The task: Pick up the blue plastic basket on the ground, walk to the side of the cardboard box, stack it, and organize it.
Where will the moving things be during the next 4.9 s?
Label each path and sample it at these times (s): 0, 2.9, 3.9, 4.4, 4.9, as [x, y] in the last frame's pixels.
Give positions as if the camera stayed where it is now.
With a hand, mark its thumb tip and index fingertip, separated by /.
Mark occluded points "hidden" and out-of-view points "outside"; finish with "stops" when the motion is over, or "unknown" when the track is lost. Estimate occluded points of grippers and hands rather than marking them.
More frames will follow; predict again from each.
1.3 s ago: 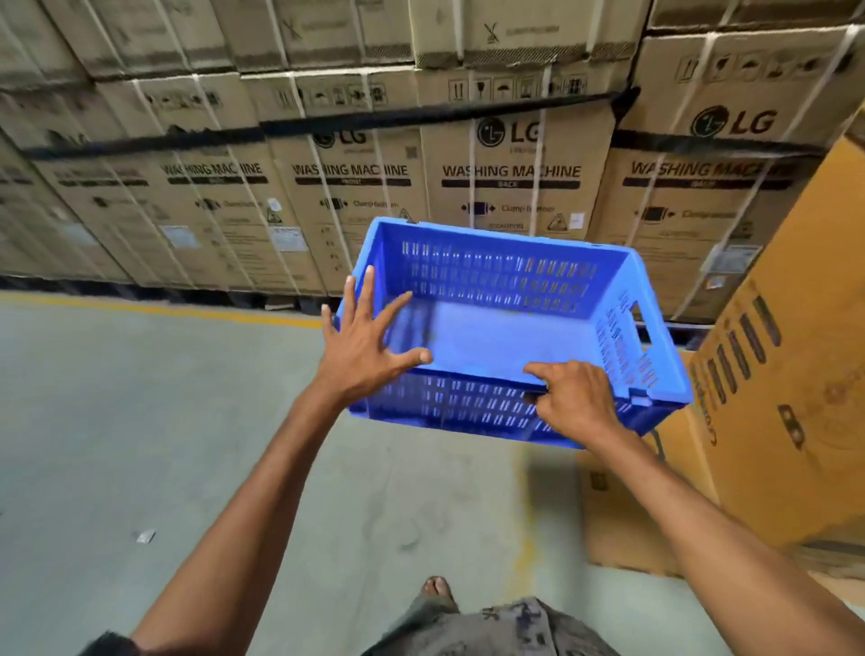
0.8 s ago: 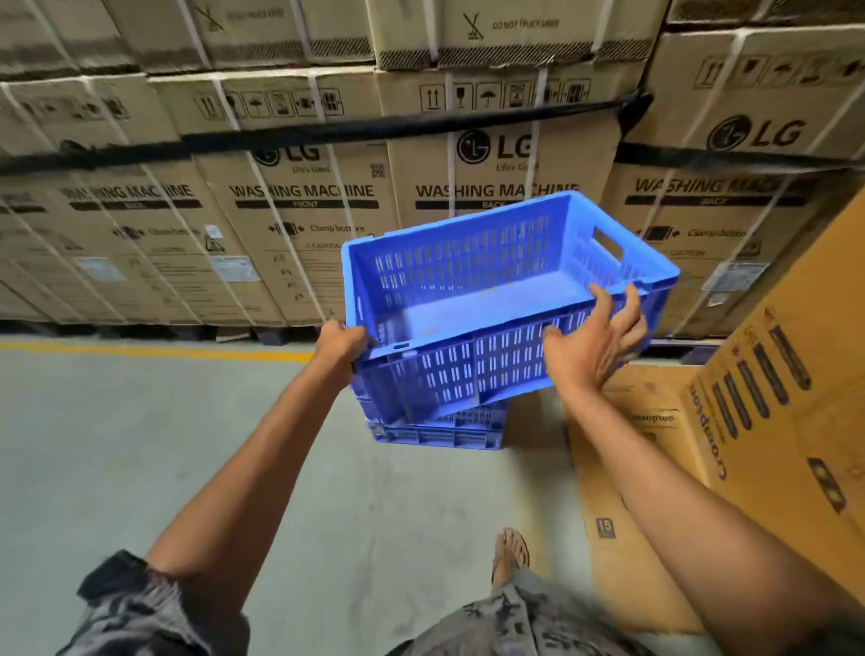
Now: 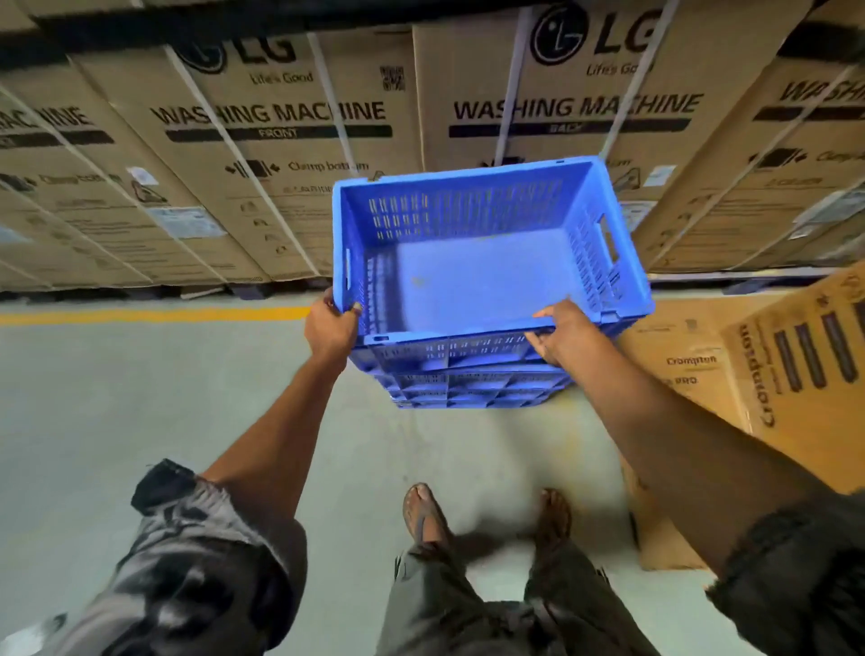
blue plastic basket: [484, 264] hidden [481, 343] stops

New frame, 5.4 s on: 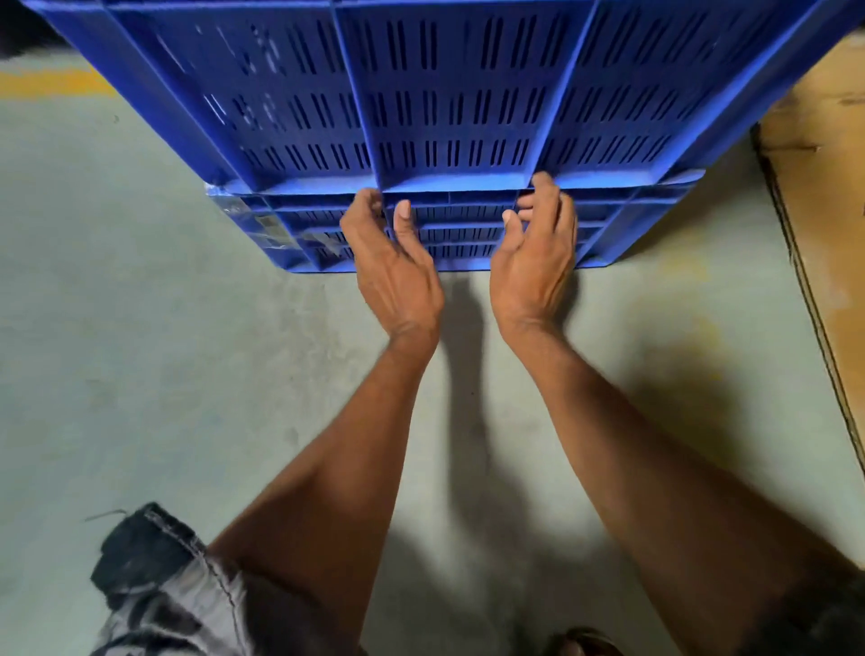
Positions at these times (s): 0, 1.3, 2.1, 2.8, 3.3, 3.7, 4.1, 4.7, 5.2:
left hand: [400, 199]/[375, 191] [380, 181]/[379, 194] [377, 56]/outside outside outside outside outside unknown
right hand: [514, 219]/[535, 180] [530, 179]/[530, 195] [601, 18]/outside outside outside outside outside unknown

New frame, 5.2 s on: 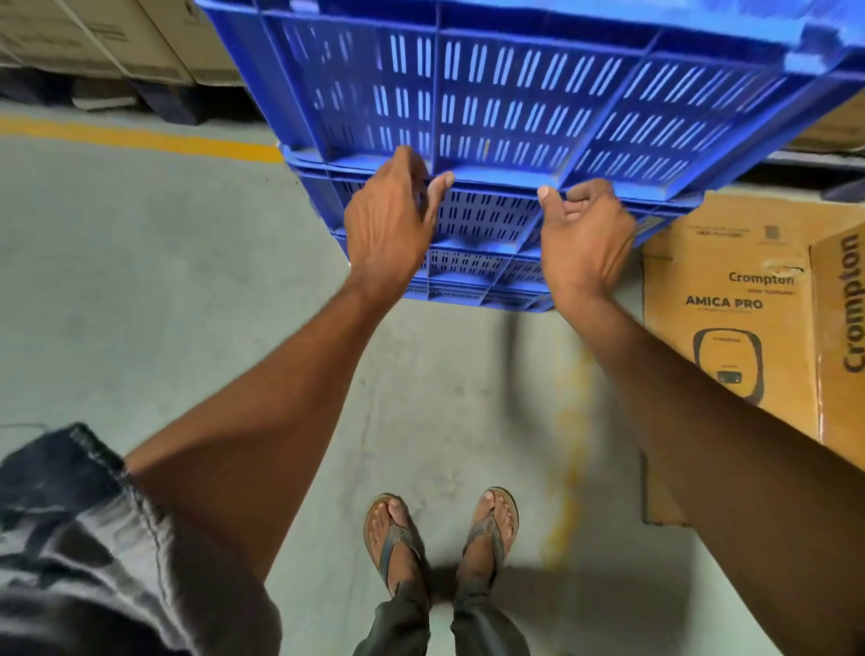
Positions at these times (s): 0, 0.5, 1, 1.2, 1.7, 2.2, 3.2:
blue plastic basket: [514, 88] [516, 90] outside outside outside outside outside
left hand: [444, 166]/[416, 182] [431, 151]/[414, 176] outside outside outside outside [453, 91]/outside
right hand: [551, 181]/[564, 206] [567, 175]/[581, 187] outside/[637, 29] outside/[628, 55] outside/[693, 41] outside/[731, 1] [588, 63]/[605, 30]

